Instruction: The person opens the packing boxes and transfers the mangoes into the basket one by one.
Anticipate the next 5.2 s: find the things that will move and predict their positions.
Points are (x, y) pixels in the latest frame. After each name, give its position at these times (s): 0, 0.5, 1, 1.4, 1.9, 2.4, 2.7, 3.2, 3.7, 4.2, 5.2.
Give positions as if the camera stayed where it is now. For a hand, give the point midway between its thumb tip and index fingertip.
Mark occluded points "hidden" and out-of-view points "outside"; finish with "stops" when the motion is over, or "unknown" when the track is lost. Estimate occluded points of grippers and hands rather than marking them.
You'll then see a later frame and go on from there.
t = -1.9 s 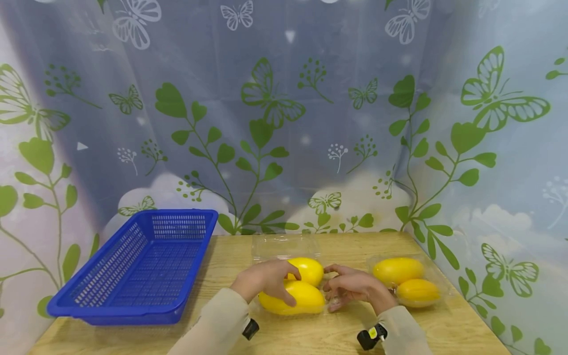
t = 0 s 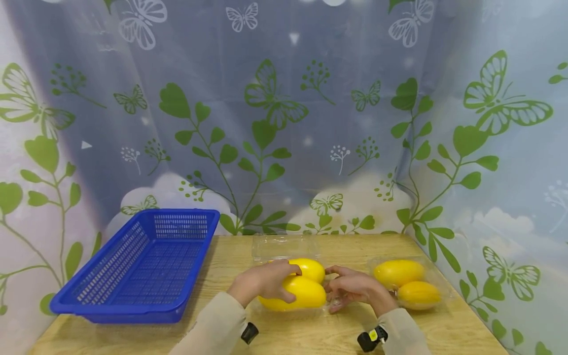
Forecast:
yellow mango: (293, 294) (289, 290) (281, 284) (273, 279) (263, 270) (254, 264) (248, 262) (238, 252) (223, 243) (210, 234) (184, 229)
left hand: (298, 283) (295, 279) (288, 273) (280, 269) (271, 260) (263, 254) (256, 252) (246, 243) (234, 234) (222, 225) (197, 219)

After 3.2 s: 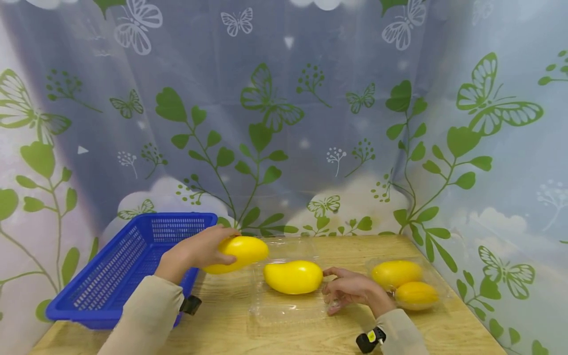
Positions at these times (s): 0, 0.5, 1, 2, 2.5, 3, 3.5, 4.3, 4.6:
yellow mango: (235, 254) (221, 246) (207, 237) (181, 233) (175, 231) (171, 231) (168, 236) (165, 239) (162, 243)
left hand: (243, 245) (231, 237) (219, 228) (194, 223) (188, 221) (184, 222) (180, 225) (176, 230) (173, 231)

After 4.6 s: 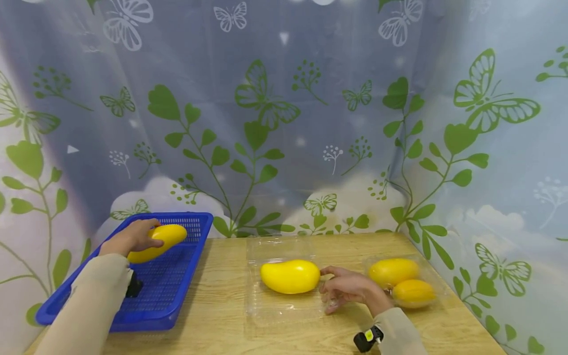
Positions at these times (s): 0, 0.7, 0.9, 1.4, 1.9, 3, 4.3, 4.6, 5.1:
yellow mango: (156, 244) (151, 248) (149, 249) (146, 252) (147, 254) hidden (147, 254) stops
left hand: (167, 232) (160, 237) (158, 238) (155, 244) (155, 247) unknown

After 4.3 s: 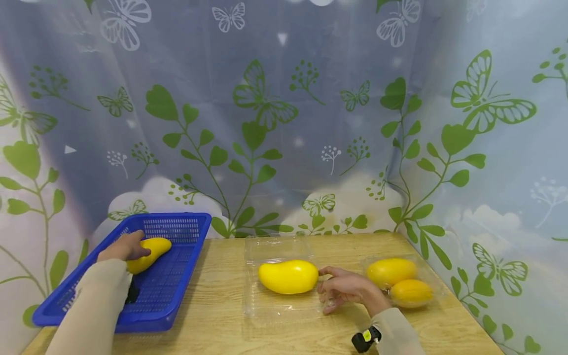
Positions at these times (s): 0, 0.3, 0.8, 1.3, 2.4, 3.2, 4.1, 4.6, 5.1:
left hand: (153, 241) (165, 231) (189, 218) (211, 215) (252, 231) (272, 243) (283, 250) (287, 254) (289, 261)

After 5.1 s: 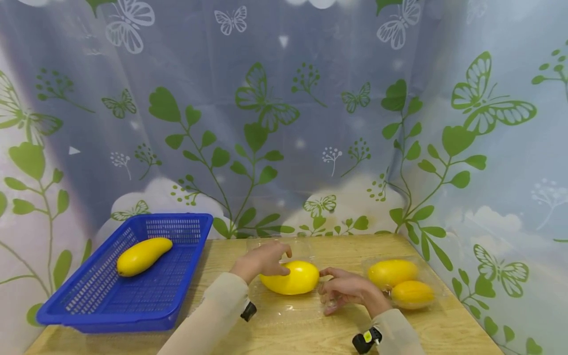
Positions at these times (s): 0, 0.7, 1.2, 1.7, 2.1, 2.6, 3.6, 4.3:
yellow mango: (290, 278) (290, 279) (290, 280) (290, 282) (290, 283) (291, 283) (281, 271) (266, 266)
left hand: (290, 262) (295, 269) (299, 271) (301, 274) (301, 273) (302, 276) (292, 263) (280, 257)

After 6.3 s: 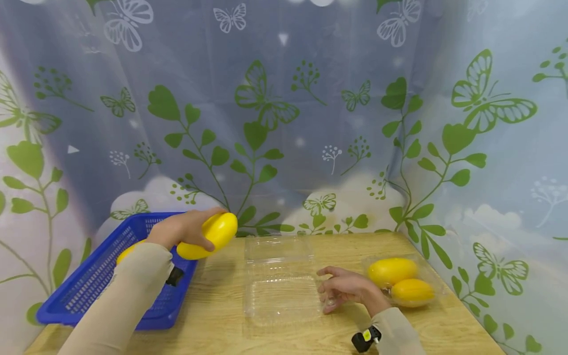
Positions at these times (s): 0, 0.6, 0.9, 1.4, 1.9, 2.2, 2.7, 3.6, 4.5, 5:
yellow mango: (208, 237) (189, 235) (183, 235) (178, 239) (175, 241) (175, 243) (176, 245) (175, 251) stops
left hand: (225, 227) (207, 224) (202, 224) (195, 226) (190, 229) (191, 231) (190, 234) (187, 241) stops

